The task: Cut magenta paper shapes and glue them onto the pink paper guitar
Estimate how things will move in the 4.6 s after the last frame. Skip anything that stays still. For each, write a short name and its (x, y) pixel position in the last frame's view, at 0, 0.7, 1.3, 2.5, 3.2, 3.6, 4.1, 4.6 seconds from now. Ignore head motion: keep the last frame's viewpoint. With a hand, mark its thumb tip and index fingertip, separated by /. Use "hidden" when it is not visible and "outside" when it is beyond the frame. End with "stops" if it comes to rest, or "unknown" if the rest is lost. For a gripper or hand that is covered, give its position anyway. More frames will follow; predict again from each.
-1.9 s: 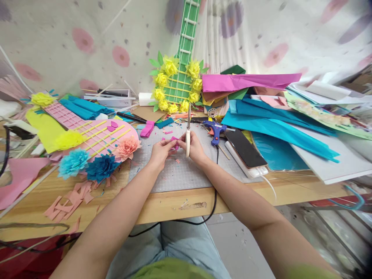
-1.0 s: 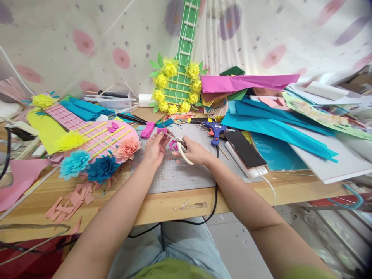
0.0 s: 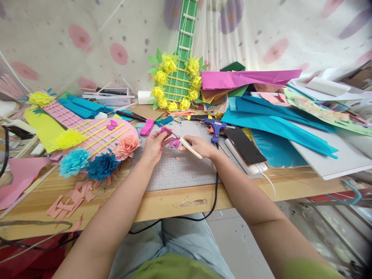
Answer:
white-handled scissors: (183, 142) (190, 143) (191, 145) (186, 132) (188, 131) (186, 137) (187, 142) (187, 142)
small magenta paper piece: (166, 132) (169, 134) (171, 139) (176, 141) (177, 141) (172, 137) stops
left hand: (168, 132)/(167, 132) (173, 138)/(173, 138) (174, 142)/(173, 142) (178, 145)/(175, 145) (178, 141)/(176, 141) (176, 138)/(173, 138) (173, 140)/(171, 139) (173, 140)/(172, 139)
right hand: (178, 150)/(183, 147) (189, 151)/(195, 150) (190, 153)/(198, 153) (178, 148)/(183, 140) (178, 142)/(183, 138) (180, 148)/(187, 141) (185, 154)/(192, 147) (185, 153)/(195, 147)

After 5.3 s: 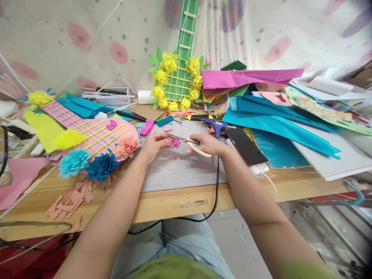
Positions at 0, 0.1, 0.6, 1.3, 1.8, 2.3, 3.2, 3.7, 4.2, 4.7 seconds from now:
white-handled scissors: (188, 143) (188, 143) (188, 142) (188, 131) (185, 139) (186, 131) (187, 131) (183, 137) stops
small magenta paper piece: (170, 137) (170, 137) (170, 137) (176, 141) (178, 145) (175, 142) (176, 143) (178, 147) (177, 142) (178, 144)
left hand: (172, 140)/(171, 139) (173, 139)/(171, 138) (172, 139)/(172, 138) (178, 141)/(177, 142) (178, 146)/(179, 143) (177, 145)/(174, 146) (176, 143)/(172, 142) (181, 154)/(179, 155) (178, 143)/(176, 144) (180, 145)/(178, 148)
right hand: (186, 153)/(194, 147) (186, 152)/(194, 148) (186, 152)/(194, 148) (177, 144)/(182, 140) (181, 147)/(181, 146) (178, 147)/(181, 142) (179, 145)/(183, 141) (181, 153)/(183, 148) (179, 147)/(183, 141) (180, 149)/(183, 144)

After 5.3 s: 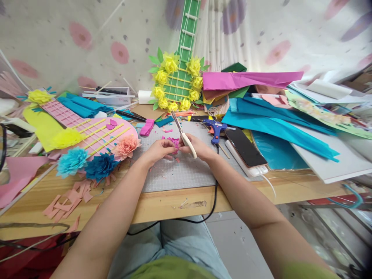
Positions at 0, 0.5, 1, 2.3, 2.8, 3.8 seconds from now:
white-handled scissors: (183, 136) (174, 145) (173, 143) (173, 142) (174, 142) (185, 135)
small magenta paper piece: (176, 144) (162, 134) stops
left hand: (179, 149)/(176, 149) (162, 132)/(163, 131) (162, 133)/(163, 130) (162, 131)/(163, 129) (163, 131)/(162, 130) (164, 133)/(161, 132)
right hand: (178, 150)/(182, 143) (172, 152)/(177, 144) (173, 150)/(178, 144) (173, 148)/(178, 145) (174, 147)/(180, 145) (184, 139)/(189, 140)

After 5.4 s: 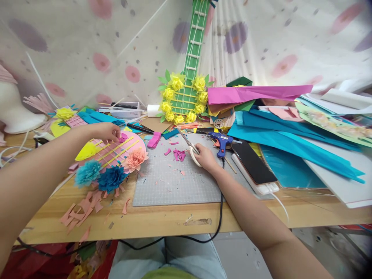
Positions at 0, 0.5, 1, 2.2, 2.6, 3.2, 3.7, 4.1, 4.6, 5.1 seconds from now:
left hand: (119, 142)/(120, 137) (122, 138)/(120, 133) (129, 134)/(126, 126) unknown

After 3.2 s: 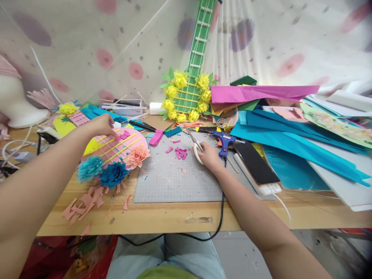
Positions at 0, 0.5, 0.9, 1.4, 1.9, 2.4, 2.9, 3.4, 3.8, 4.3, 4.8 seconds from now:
folded magenta paper strip: (156, 137) (156, 137) (156, 137) (156, 137) (156, 137) (156, 137) (156, 137) (156, 137) (156, 137) (157, 138) (173, 125)
left hand: (117, 137)/(114, 125) (118, 136)/(115, 124) (118, 136)/(119, 126) (123, 131)/(120, 123) (119, 132)/(119, 123) (120, 134)/(117, 122) (117, 133)/(122, 125) (115, 125)/(117, 117) (155, 138)/(155, 131) (160, 141)/(157, 134) (174, 135)/(167, 120)

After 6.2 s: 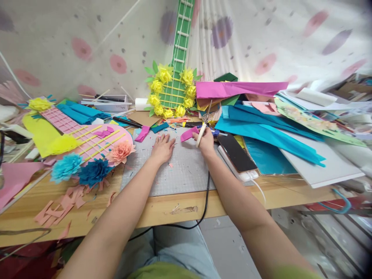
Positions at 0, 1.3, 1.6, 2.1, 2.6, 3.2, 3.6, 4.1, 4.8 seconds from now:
white-handled scissors: (204, 126) (188, 134) (186, 141) (184, 149) (185, 150) (185, 149) (187, 148) (186, 151) (185, 147)
folded magenta paper strip: (189, 134) (171, 151) (167, 146) (164, 146) (165, 148) (166, 147) (168, 146) (169, 149) (161, 140)
left hand: (173, 145)/(174, 139) (177, 147)/(176, 148) (171, 142)/(170, 143) (168, 142)/(168, 143) (170, 145)/(169, 146) (169, 146)/(171, 147) (170, 147)/(171, 148) (171, 150)/(169, 151) (164, 138)/(162, 138)
right hand: (193, 133)/(197, 129) (177, 142)/(183, 140) (181, 149)/(188, 145) (182, 159)/(187, 155) (182, 159)/(189, 156) (182, 155)/(192, 156) (183, 155)/(194, 155) (182, 157)/(194, 158) (182, 157)/(189, 152)

